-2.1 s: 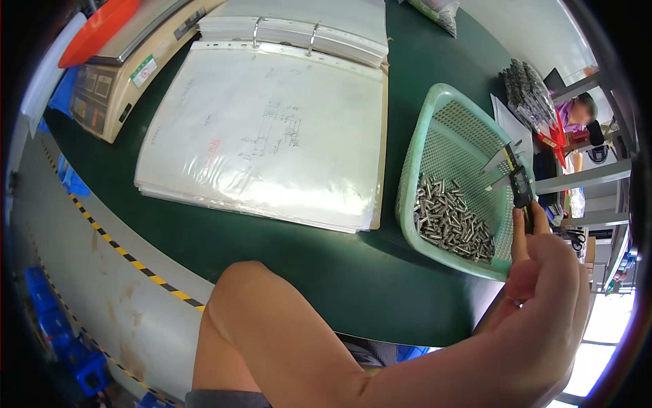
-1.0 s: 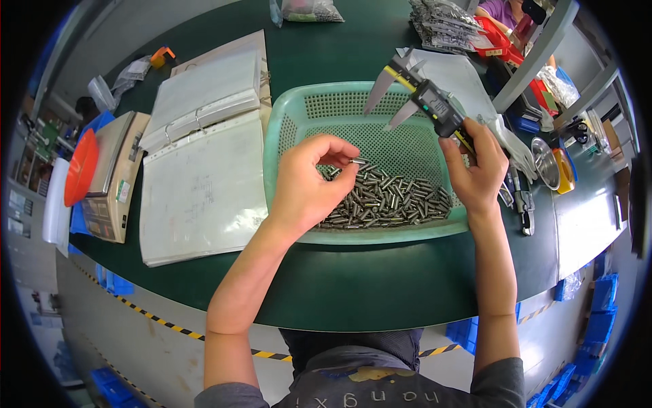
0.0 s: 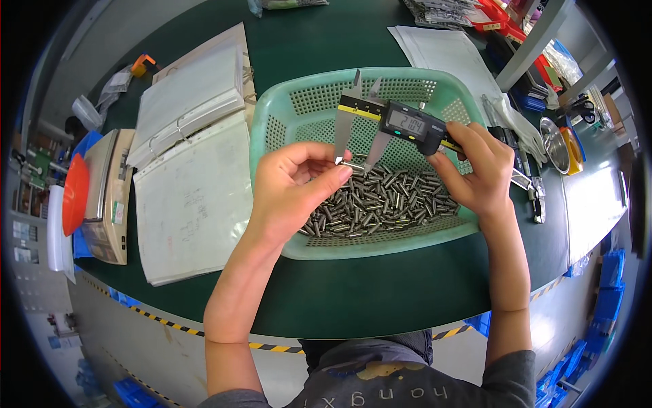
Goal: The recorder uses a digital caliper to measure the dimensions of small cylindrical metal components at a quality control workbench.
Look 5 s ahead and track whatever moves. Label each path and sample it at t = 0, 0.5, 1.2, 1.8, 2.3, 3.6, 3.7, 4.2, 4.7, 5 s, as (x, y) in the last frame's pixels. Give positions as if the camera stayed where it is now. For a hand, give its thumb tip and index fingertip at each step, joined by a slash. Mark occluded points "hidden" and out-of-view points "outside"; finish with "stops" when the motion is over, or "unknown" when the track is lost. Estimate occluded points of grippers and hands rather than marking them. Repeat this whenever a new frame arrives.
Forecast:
digital caliper: (410, 124) (405, 124) (402, 119) (404, 114) (411, 115) (411, 121) (408, 121) (401, 120) (401, 115) (423, 114)
small steel pin: hidden hidden hidden (321, 204) (327, 169) (348, 161) (347, 162) (347, 155) hidden hidden
left hand: (347, 172)/(346, 154) (342, 173)/(340, 155) (334, 191)/(331, 166) (320, 209)/(314, 200) (324, 178)/(322, 167) (344, 168)/(338, 149) (343, 168)/(338, 149) (320, 214)/(322, 190) (319, 205)/(320, 198) (339, 173)/(343, 163)
right hand: (433, 151)/(447, 127) (428, 153)/(442, 127) (424, 151)/(443, 131) (428, 141)/(441, 119) (432, 142)/(447, 119) (430, 153)/(449, 130) (429, 152)/(449, 131) (423, 152)/(444, 133) (426, 145)/(439, 124) (437, 143)/(452, 114)

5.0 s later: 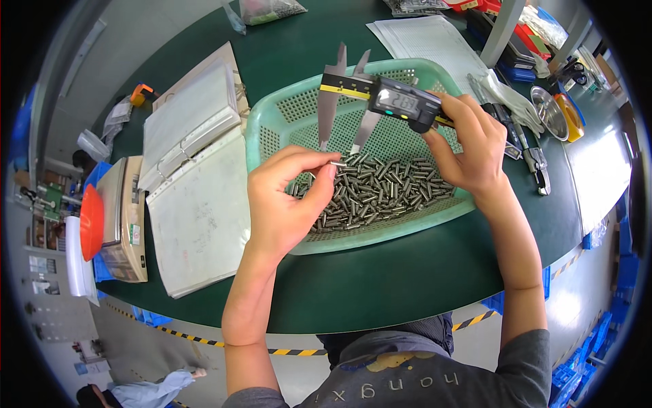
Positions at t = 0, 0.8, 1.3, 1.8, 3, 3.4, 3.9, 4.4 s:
digital caliper: (402, 102) (399, 108) (390, 110) (385, 104) (393, 111) (380, 113) (397, 98) (397, 114)
small steel pin: hidden hidden hidden hidden hidden hidden (319, 171) (333, 162)
left hand: (330, 171)/(333, 161) (326, 163)/(331, 157) (336, 193)/(337, 175) (328, 199)/(328, 194) (338, 188)/(333, 166) (320, 221)/(318, 211) (319, 177)/(313, 163) (330, 169)/(311, 145)
right hand: (421, 129)/(431, 98) (419, 136)/(434, 107) (414, 139)/(432, 115) (413, 130)/(423, 105) (414, 138)/(434, 116) (409, 137)/(421, 115) (420, 127)/(433, 104) (419, 140)/(433, 112)

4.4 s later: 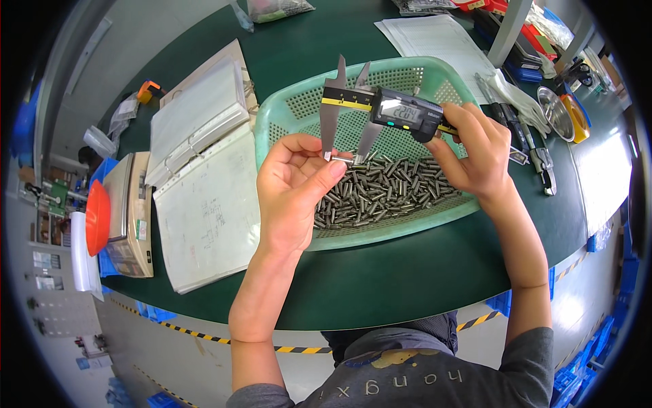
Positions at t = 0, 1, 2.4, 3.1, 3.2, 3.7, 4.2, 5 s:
digital caliper: (405, 112) (392, 109) (409, 106) (398, 109) (396, 111) (397, 108) (400, 108) (394, 109)
left hand: (340, 166)/(321, 142) (334, 202)/(330, 176) (330, 159)/(328, 148) (333, 160)/(329, 151) (334, 162)/(329, 153) (333, 163)/(330, 150) (335, 163)/(331, 152) (333, 172)/(328, 160)

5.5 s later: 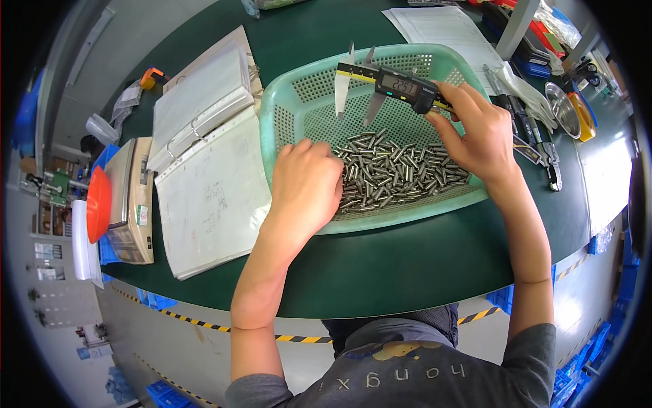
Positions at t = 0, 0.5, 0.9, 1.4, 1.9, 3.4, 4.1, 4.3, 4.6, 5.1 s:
digital caliper: (404, 88) (416, 89) (413, 99) (412, 100) (405, 103) (415, 94) (408, 96) (406, 96) (402, 96) (399, 91)
left hand: (331, 178)/(330, 178) (345, 148)/(339, 135) (356, 155)/(350, 136) (351, 151)/(345, 136) (351, 158)/(347, 140) (350, 143)/(340, 130) (347, 144)/(342, 132) (344, 144)/(340, 133) (338, 145)/(336, 135) (347, 180)/(349, 153)
right hand: (431, 114)/(440, 87) (440, 116)/(448, 83) (436, 125)/(442, 89) (434, 125)/(441, 91) (430, 129)/(449, 106) (439, 122)/(441, 89) (431, 124)/(447, 101) (430, 124)/(443, 97) (427, 124)/(446, 98) (426, 121)/(445, 102)

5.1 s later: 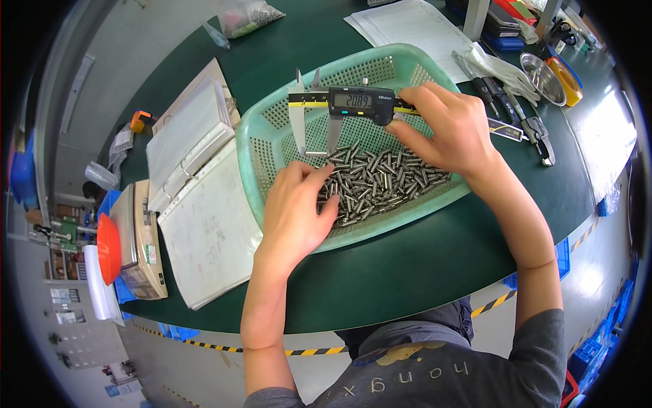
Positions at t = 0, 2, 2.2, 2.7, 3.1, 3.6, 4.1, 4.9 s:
digital caliper: (360, 102) (374, 103) (373, 104) (368, 106) (364, 108) (367, 92) (363, 99) (373, 105)
left hand: (330, 196)/(327, 170) (317, 161)/(311, 153) (315, 163)/(310, 156) (318, 168)/(309, 156) (317, 167)/(313, 159) (311, 179)/(309, 168) (340, 201)/(340, 189) (318, 167)/(306, 159)
right hand: (392, 126)/(407, 103) (402, 124)/(407, 93) (401, 125)/(408, 95) (397, 129)/(413, 103) (395, 130)/(407, 102) (400, 116)/(402, 85) (398, 120)/(402, 92) (401, 124)/(406, 93)

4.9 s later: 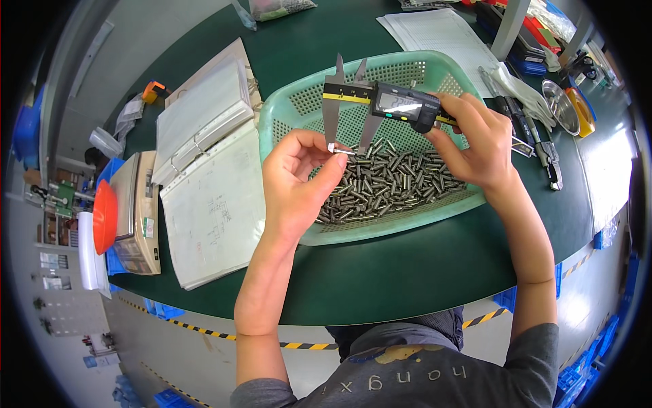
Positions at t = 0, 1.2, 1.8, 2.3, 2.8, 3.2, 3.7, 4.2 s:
digital caliper: (404, 105) (397, 108) (392, 106) (391, 109) (393, 107) (399, 106) (399, 107) (391, 109)
right hand: (427, 128)/(438, 99) (421, 134)/(438, 111) (421, 133)/(435, 108) (419, 135)/(437, 114) (421, 132)/(433, 107) (422, 135)/(438, 106) stops

